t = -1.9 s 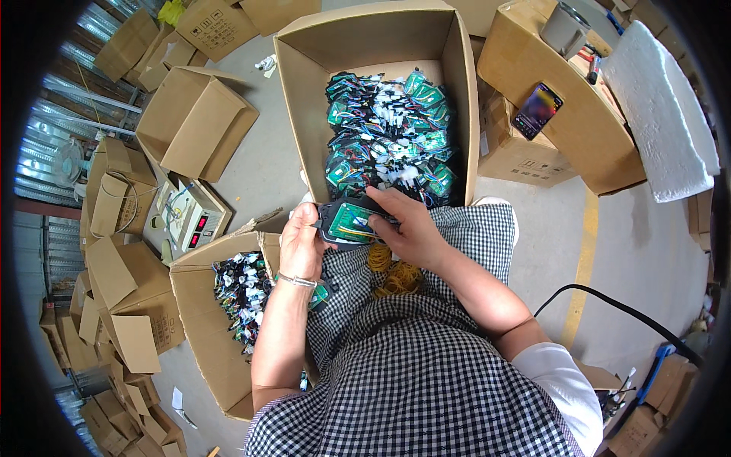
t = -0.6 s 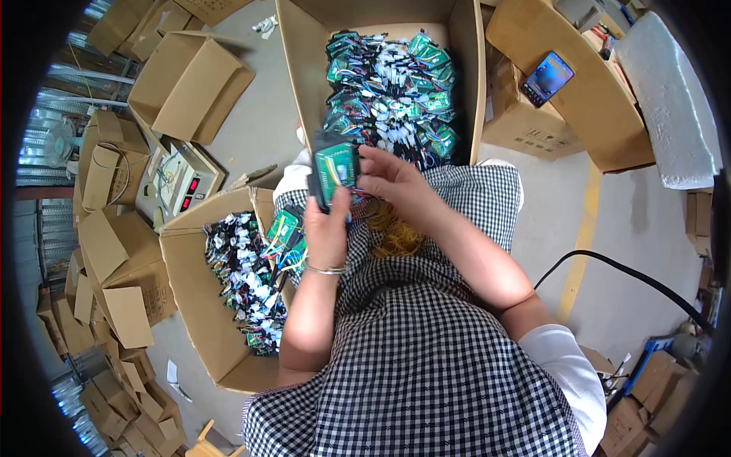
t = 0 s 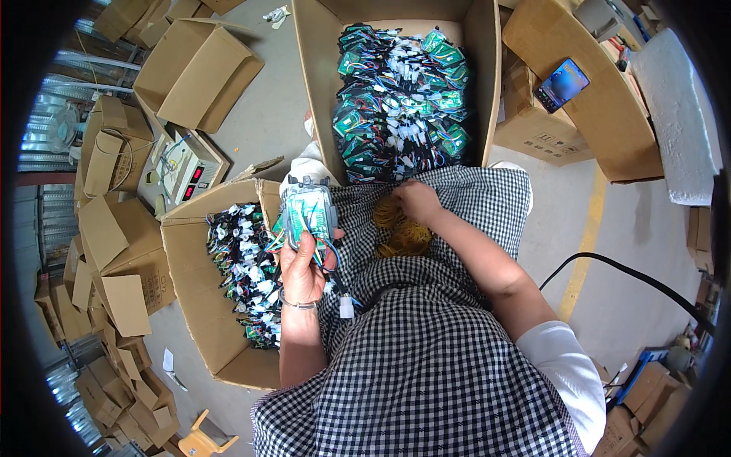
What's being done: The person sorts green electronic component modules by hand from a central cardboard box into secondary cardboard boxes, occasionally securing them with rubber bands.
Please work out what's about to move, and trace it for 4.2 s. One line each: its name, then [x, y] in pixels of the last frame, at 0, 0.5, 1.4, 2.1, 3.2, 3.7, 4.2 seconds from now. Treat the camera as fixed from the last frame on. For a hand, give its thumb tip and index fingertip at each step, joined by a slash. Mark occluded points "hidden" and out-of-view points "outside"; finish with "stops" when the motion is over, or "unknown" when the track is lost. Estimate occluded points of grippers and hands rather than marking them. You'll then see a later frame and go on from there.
green circuit module bundle: [308, 215] [320, 212] [328, 204] [326, 220] [309, 234] [299, 241] [299, 241]
green circuit module bundle: hidden hidden hidden hidden hidden [404, 106] [374, 192]
yellow rubber band: hidden hidden [412, 223] [392, 199] hidden hidden hidden
left hand: [302, 231]/[313, 216] [315, 229]/[322, 212] [313, 220]/[338, 203] [323, 239]/[328, 224] [292, 250]/[285, 239] [350, 182]/[390, 177] [355, 192]/[375, 183]
right hand: [401, 202]/[397, 198] [401, 200]/[398, 195] [438, 242]/[402, 232] [381, 216]/[370, 170] [426, 144]/[437, 140] [428, 177]/[430, 160] [393, 217]/[396, 175]

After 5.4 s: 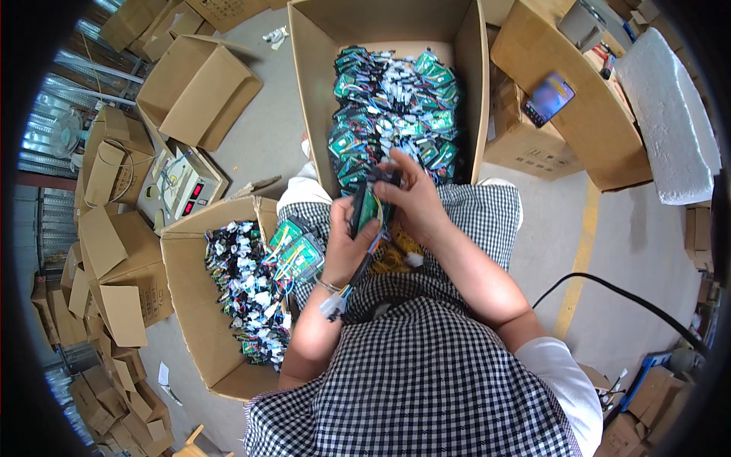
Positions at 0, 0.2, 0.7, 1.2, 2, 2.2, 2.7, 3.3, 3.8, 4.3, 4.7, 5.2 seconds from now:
green circuit module bundle: [369, 203] [368, 204] [347, 213] [323, 216] [362, 227] [346, 231] [348, 229] [369, 225] [344, 234] [295, 262] [295, 263] [300, 253]
yellow rubber band: hidden hidden hidden hidden hidden [386, 235] [387, 245] [375, 194] [388, 213] hidden hidden hidden
left hand: [372, 219]/[362, 201] [376, 227]/[366, 189] [334, 222]/[337, 207] [309, 227]/[316, 217] [346, 241]/[350, 221] [331, 239]/[336, 221] [328, 236]/[351, 223] [358, 240]/[355, 221] [329, 244]/[335, 237] [284, 276]/[266, 262] [275, 272]/[263, 259] [287, 262]/[282, 253]
right hand: [378, 184]/[390, 151] [365, 182]/[374, 144] [369, 191]/[368, 168] [406, 238]/[399, 233] [383, 237]/[381, 230] [390, 233]/[392, 230] [403, 243]/[400, 239] [402, 221]/[383, 173] [381, 239]/[366, 182] [432, 166]/[429, 161] [415, 176]/[427, 168] [410, 186]/[426, 172]

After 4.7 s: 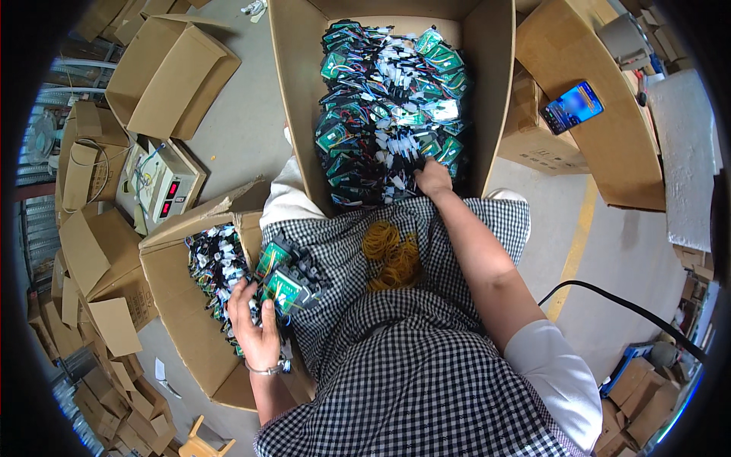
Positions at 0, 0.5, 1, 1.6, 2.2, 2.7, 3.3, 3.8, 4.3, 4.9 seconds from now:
green circuit module bundle: hidden hidden [433, 139] [379, 187] [372, 193] [342, 199] [377, 208] [335, 231] [333, 243] [343, 232]
yellow rubber band: hidden hidden hidden hidden hidden hidden hidden hidden [401, 240] [406, 207]
left hand: [266, 302]/[252, 288] [279, 294]/[272, 284] [296, 306]/[295, 298] [352, 190]/[375, 178] [337, 195]/[356, 179] [322, 199]/[338, 181] [371, 220]/[375, 198] [335, 243]/[331, 228] [318, 255]/[332, 241] [332, 250]/[345, 232]
right hand: [414, 172]/[426, 162] [407, 181]/[424, 165] [429, 160]/[437, 158] [416, 247]/[409, 241] [378, 231]/[400, 188] [395, 220]/[400, 204] [396, 200]/[403, 155] [396, 221]/[389, 206] [406, 238]/[404, 232] [422, 205]/[422, 198]

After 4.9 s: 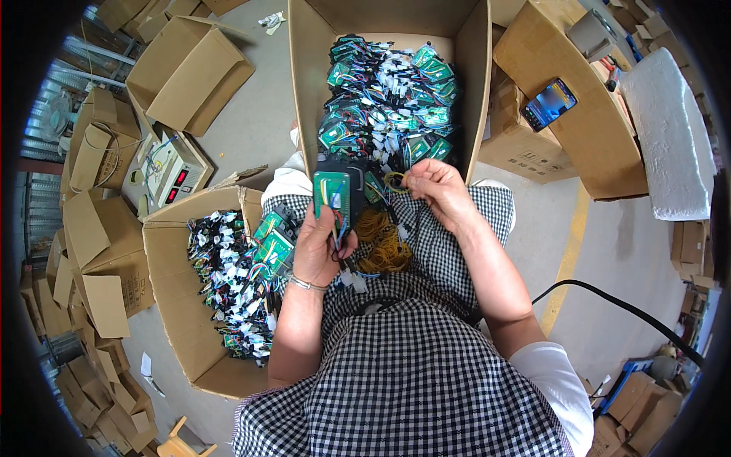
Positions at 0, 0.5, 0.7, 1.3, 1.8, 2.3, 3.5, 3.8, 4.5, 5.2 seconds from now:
green circuit module bundle: [274, 251] [274, 251] [274, 251] [274, 251] [274, 251] [287, 268] [238, 319] [212, 349] hidden hidden
green circuit module bundle: [337, 193] [341, 194] [338, 195] [363, 219] [361, 255] [271, 252] [206, 316] [211, 339] stops
green circuit module bundle: [268, 226] [268, 226] [268, 226] [268, 226] [268, 226] [268, 226] [268, 226] [268, 226] [268, 226] [303, 247]
yellow rubber band: [395, 182] [382, 220] [407, 234] [399, 170] [355, 250] hidden hidden hidden hidden hidden
left hand: [326, 206]/[339, 196] [324, 206]/[350, 199] [320, 207]/[344, 198] [353, 236]/[353, 212] [365, 267]/[351, 233] [293, 286]/[262, 258] [253, 322]/[207, 308] [221, 339]/[216, 360] [237, 263]/[217, 248] [320, 269]/[296, 239]
right hand: [409, 181]/[410, 174] [402, 229]/[395, 228] [422, 250]/[396, 243] [383, 179]/[372, 155] [410, 224]/[385, 194] [312, 231]/[312, 210] [313, 269]/[278, 240] [346, 247]/[329, 232] [353, 230]/[353, 205] [339, 240]/[330, 218]

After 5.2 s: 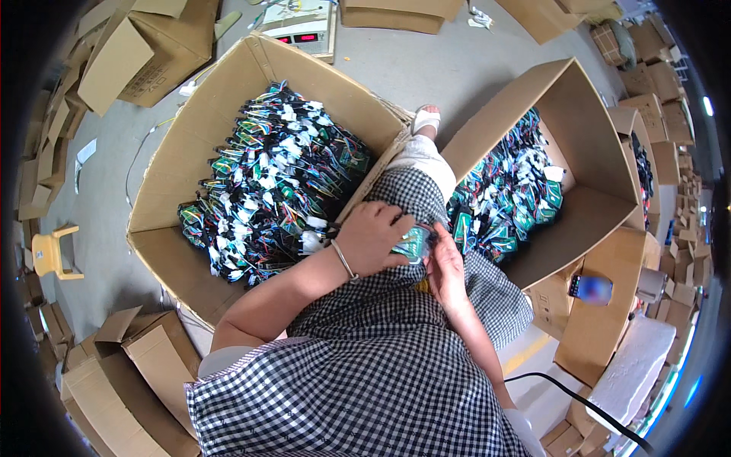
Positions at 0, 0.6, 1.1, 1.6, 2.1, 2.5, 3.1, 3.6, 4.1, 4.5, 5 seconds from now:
green circuit module bundle: [409, 243] [330, 214] hidden hidden hidden hidden hidden hidden hidden hidden hidden
green circuit module bundle: [402, 232] [333, 204] hidden hidden hidden hidden hidden hidden hidden hidden hidden
green circuit module with black casing: hidden hidden [468, 223] [457, 223] [456, 225] [455, 223] [462, 219] [472, 239] [497, 217] [464, 223] [464, 230]
green circuit module with black casing: hidden hidden hidden hidden [523, 241] [504, 236] [512, 293] [489, 258] [510, 233] [488, 237] [474, 243]
left hand: [399, 263]/[407, 222] [324, 231]/[316, 197] [344, 183]/[353, 153] [417, 196]/[429, 178] [462, 221]/[458, 212] [451, 201]/[465, 211] [462, 177]/[497, 208] [470, 199]/[509, 220] [494, 246]/[495, 226] [444, 231]/[450, 216] [445, 244]/[449, 226]
right hand: [428, 252]/[433, 227] [431, 276]/[447, 252] [449, 269]/[452, 260] [448, 233]/[469, 223] [478, 234]/[484, 214] [484, 241]/[482, 240] [520, 295]/[525, 272] [488, 248]/[488, 227] [515, 240]/[517, 219] [450, 278]/[446, 271] [462, 278]/[460, 272]

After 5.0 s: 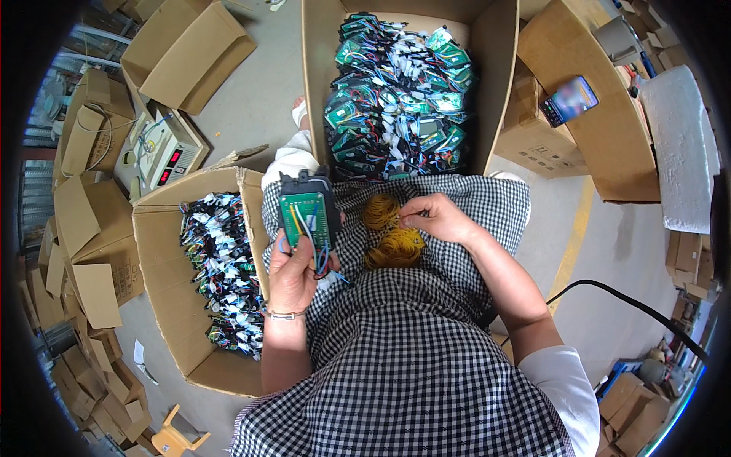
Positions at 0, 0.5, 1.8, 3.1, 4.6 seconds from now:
green circuit module with black casing: [320, 200] [359, 204] [293, 237] hidden hidden
green circuit module with black casing: [304, 217] [338, 217] [286, 256] hidden hidden
black-cased module bundle: hidden hidden hidden [429, 137] [354, 161]
left hand: [302, 233]/[312, 208] [325, 232]/[348, 218] [288, 273]/[265, 234] [288, 215]/[262, 191] [353, 187]/[324, 156]
right hand: [405, 220]/[399, 216] [400, 208]/[400, 206] [401, 186]/[383, 162] [404, 153]/[420, 143] [364, 182]/[357, 165]

